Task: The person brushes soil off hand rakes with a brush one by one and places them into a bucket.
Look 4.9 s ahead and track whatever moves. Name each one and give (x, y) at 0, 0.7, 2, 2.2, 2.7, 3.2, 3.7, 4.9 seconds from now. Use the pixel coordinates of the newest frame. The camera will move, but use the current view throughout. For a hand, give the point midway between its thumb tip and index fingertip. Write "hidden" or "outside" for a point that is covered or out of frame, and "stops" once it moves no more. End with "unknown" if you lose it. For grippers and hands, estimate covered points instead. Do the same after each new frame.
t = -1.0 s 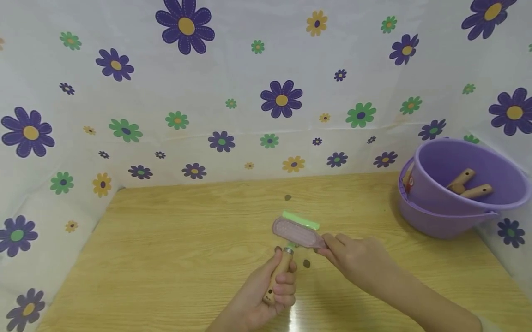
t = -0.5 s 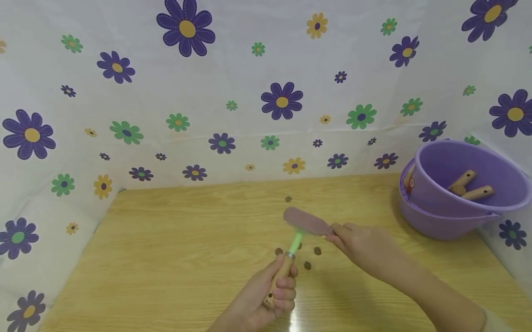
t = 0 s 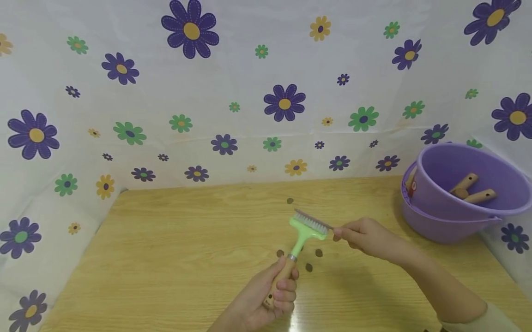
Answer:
mauve cleaning brush: (327, 228) (327, 232) (326, 235) (320, 244) (317, 251) (323, 238) (332, 228) (329, 234)
right hand: (322, 231) (323, 238) (320, 240) (315, 248) (313, 254) (319, 242) (324, 235) (323, 239)

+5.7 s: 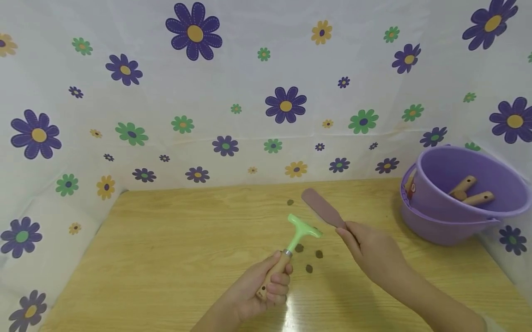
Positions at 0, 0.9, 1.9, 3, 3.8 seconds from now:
mauve cleaning brush: (337, 220) (316, 251) (330, 229) (340, 233) (326, 244)
right hand: (327, 230) (313, 254) (321, 236) (332, 239) (320, 246)

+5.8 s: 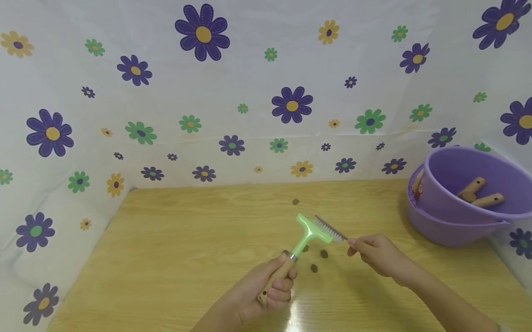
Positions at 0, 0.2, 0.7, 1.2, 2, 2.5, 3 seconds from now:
green hand rake with wooden handle: (293, 258) (293, 254) (309, 230) (351, 213) (416, 196) (438, 189) (456, 173)
mauve cleaning brush: (343, 237) (347, 236) (374, 243) (416, 260) (447, 281) (443, 283) (438, 286)
left hand: (280, 259) (280, 255) (295, 232) (336, 215) (400, 198) (414, 188) (412, 168)
right hand: (336, 242) (339, 241) (366, 252) (404, 263) (430, 279) (427, 282) (424, 287)

